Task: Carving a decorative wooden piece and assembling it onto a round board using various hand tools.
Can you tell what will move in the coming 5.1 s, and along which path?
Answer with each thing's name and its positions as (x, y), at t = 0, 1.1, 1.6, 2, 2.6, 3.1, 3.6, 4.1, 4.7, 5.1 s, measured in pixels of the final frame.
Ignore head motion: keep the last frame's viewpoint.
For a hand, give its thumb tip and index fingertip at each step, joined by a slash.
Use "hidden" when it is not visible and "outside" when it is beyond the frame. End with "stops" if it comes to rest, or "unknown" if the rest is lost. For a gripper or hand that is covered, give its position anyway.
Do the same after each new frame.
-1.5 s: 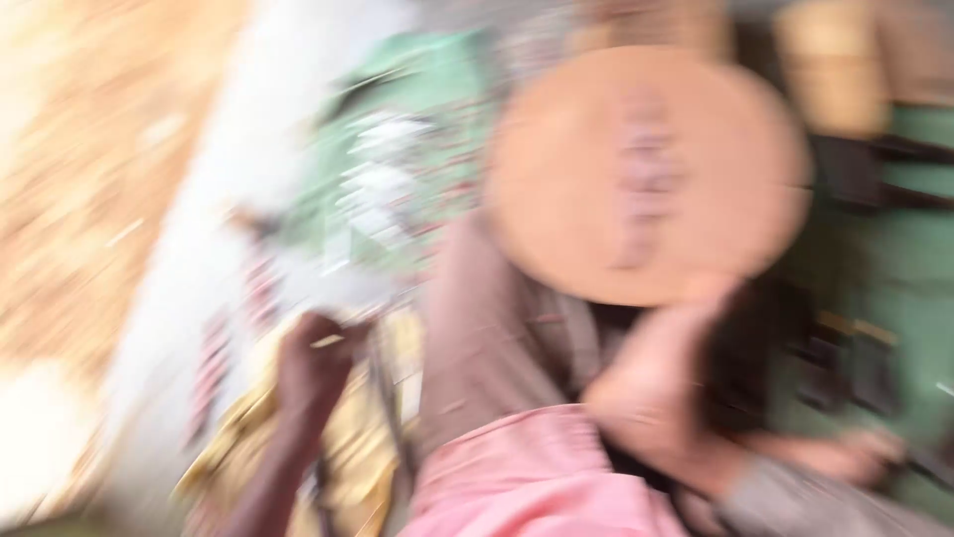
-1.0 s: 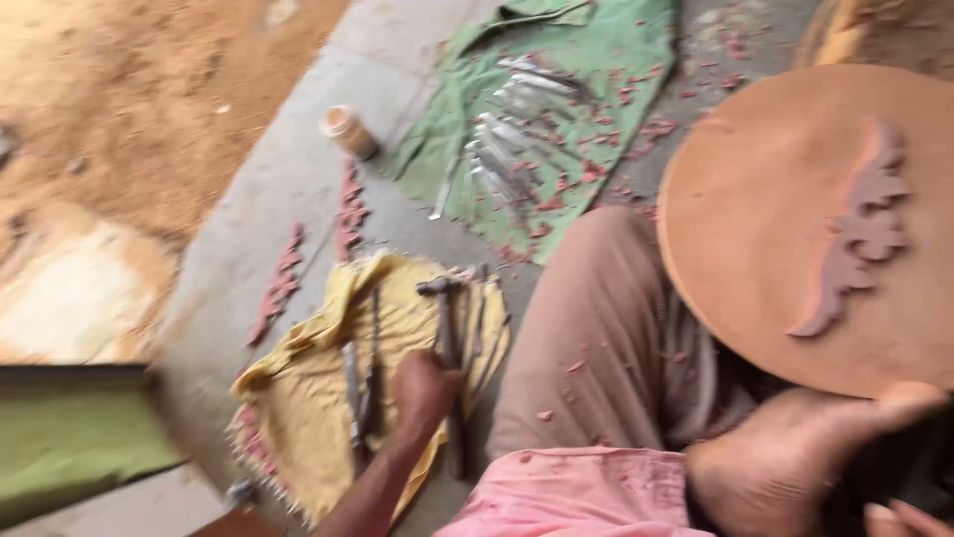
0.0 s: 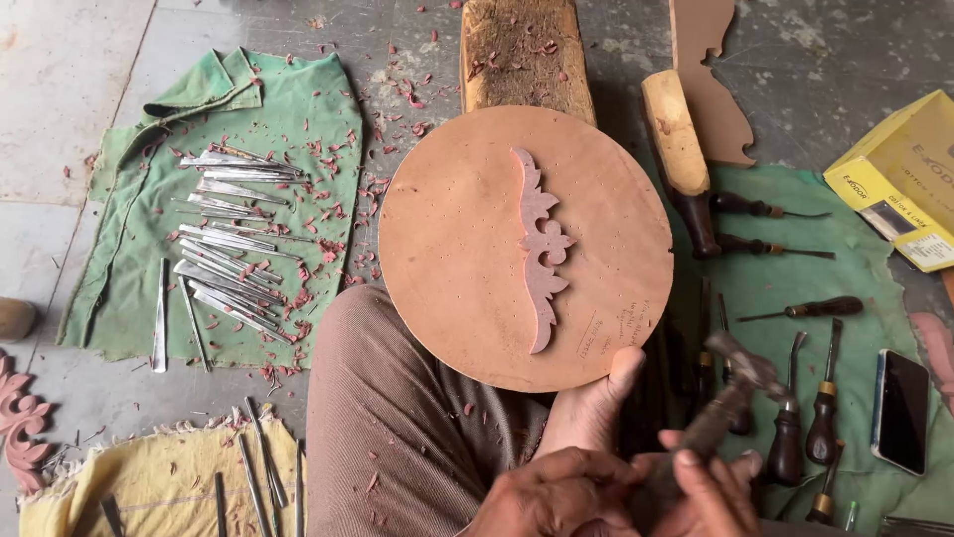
metal hammer with dark wooden handle: (715, 418) (766, 478) (755, 472) (749, 470) (754, 469) (748, 469) (750, 466) (647, 380) (625, 358) (639, 342)
left hand: (612, 525)/(604, 509) (519, 329)/(533, 316) (505, 331)/(514, 335) (475, 332)/(505, 310) (533, 335)/(547, 327) (528, 341)/(549, 327) (538, 342)/(552, 324) (540, 340)/(543, 311) (534, 334)/(539, 295) (534, 334)/(536, 289)
right hand: (686, 479)/(686, 448) (724, 533)/(741, 514) (715, 523)/(731, 507) (720, 507)/(719, 506) (716, 521)/(732, 503) (711, 520)/(726, 501) (716, 516)/(729, 496) (690, 455)/(706, 406) (649, 431)/(665, 376) (669, 427)/(684, 370)

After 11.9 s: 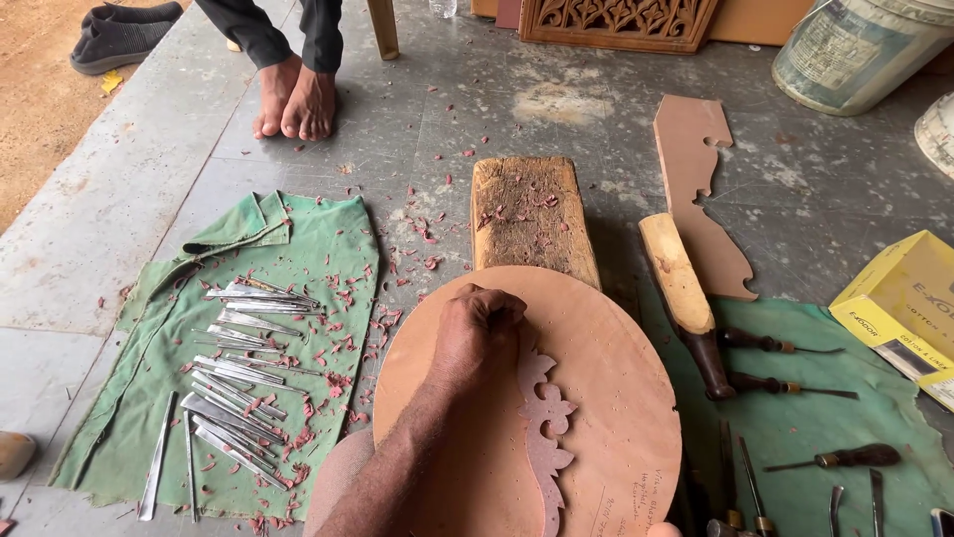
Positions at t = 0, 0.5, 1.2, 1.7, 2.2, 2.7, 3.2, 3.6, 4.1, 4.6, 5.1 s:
metal hammer with dark wooden handle: hidden hidden (598, 347) (601, 332) (594, 342) (589, 336) (601, 323) (611, 311) (590, 333) (594, 316) (589, 322)
left hand: (506, 318)/(520, 310) (512, 318)/(521, 311) (516, 327)/(517, 264) (513, 327)/(507, 258) (514, 325)/(507, 259) (533, 332)/(465, 263) (538, 337)/(464, 274) stops

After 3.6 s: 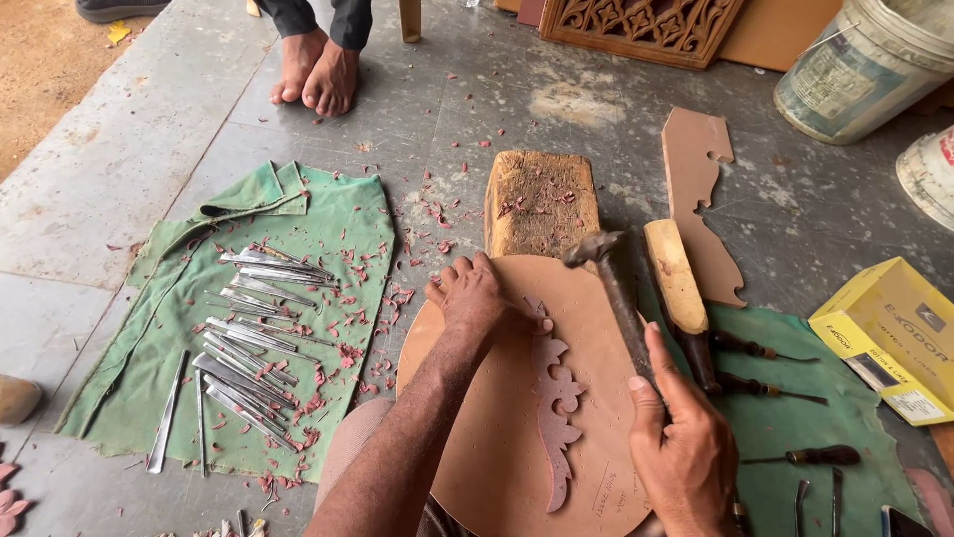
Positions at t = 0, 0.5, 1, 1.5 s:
metal hammer with dark wooden handle: (623, 310) (598, 331) (605, 314) (598, 320)
right hand: (629, 384)/(645, 330) (619, 397)/(629, 349) (631, 381)/(651, 328) (615, 391)/(621, 343)

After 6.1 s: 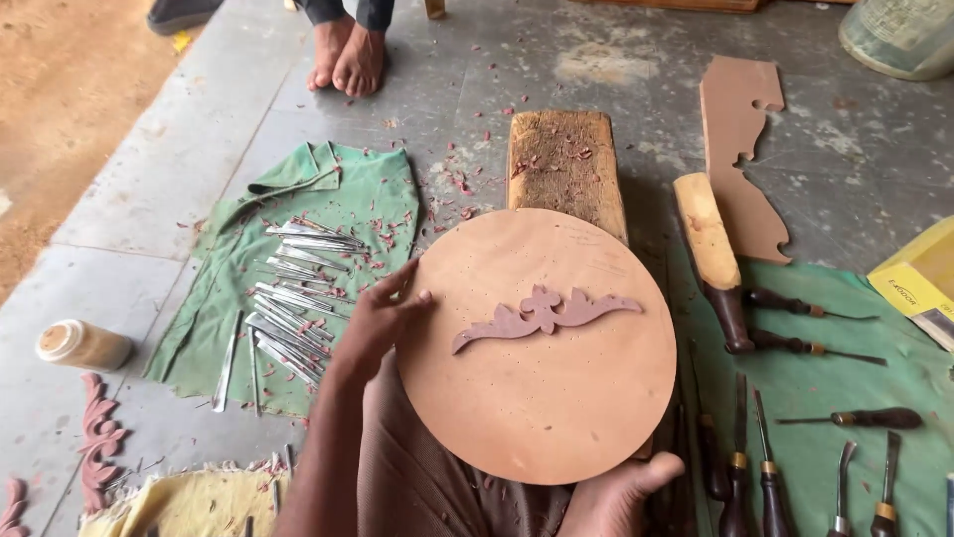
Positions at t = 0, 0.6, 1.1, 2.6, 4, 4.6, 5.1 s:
round wooden board: (535, 346) (515, 354) stops
pinkish floral wooden cutout: (544, 313) (533, 330) stops
ballpoint pen with green ends: hidden (622, 316) (605, 325) (604, 325) (605, 315) stops
left hand: (425, 294)/(409, 261) (442, 268)/(446, 252) (446, 266)/(450, 257) stops
right hand: (557, 509)/(554, 499) (590, 320)/(580, 316) (567, 324)/(559, 318) stops

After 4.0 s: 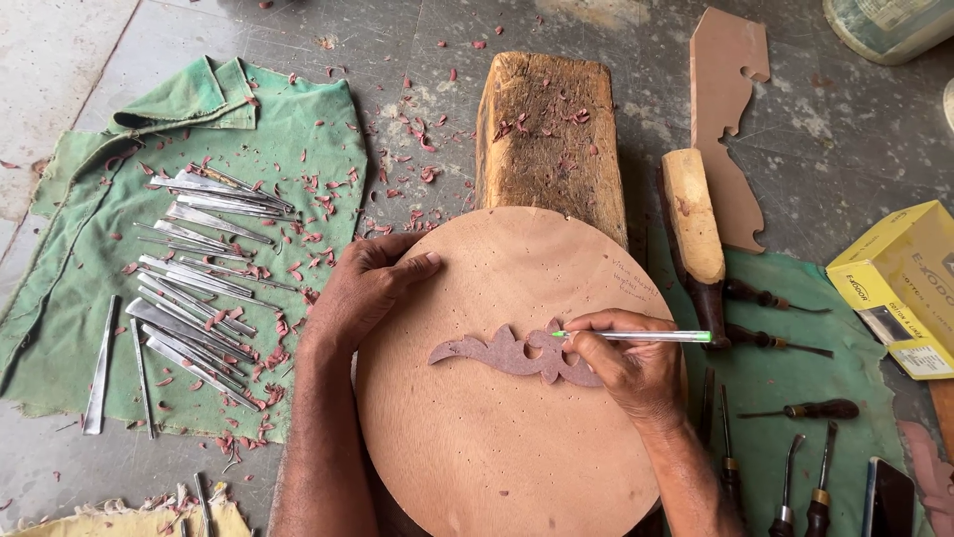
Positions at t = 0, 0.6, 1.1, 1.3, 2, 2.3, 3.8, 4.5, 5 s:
ballpoint pen with green ends: (632, 336) (632, 337) (634, 339) (641, 337) (637, 388) stops
right hand: (581, 334)/(572, 327) (581, 334)/(572, 329) (585, 338)/(572, 335) (591, 337)/(578, 333) (593, 363)/(580, 349) (590, 362)/(578, 348) (589, 363)/(575, 354) (588, 366)/(571, 358) (582, 368)/(569, 361)

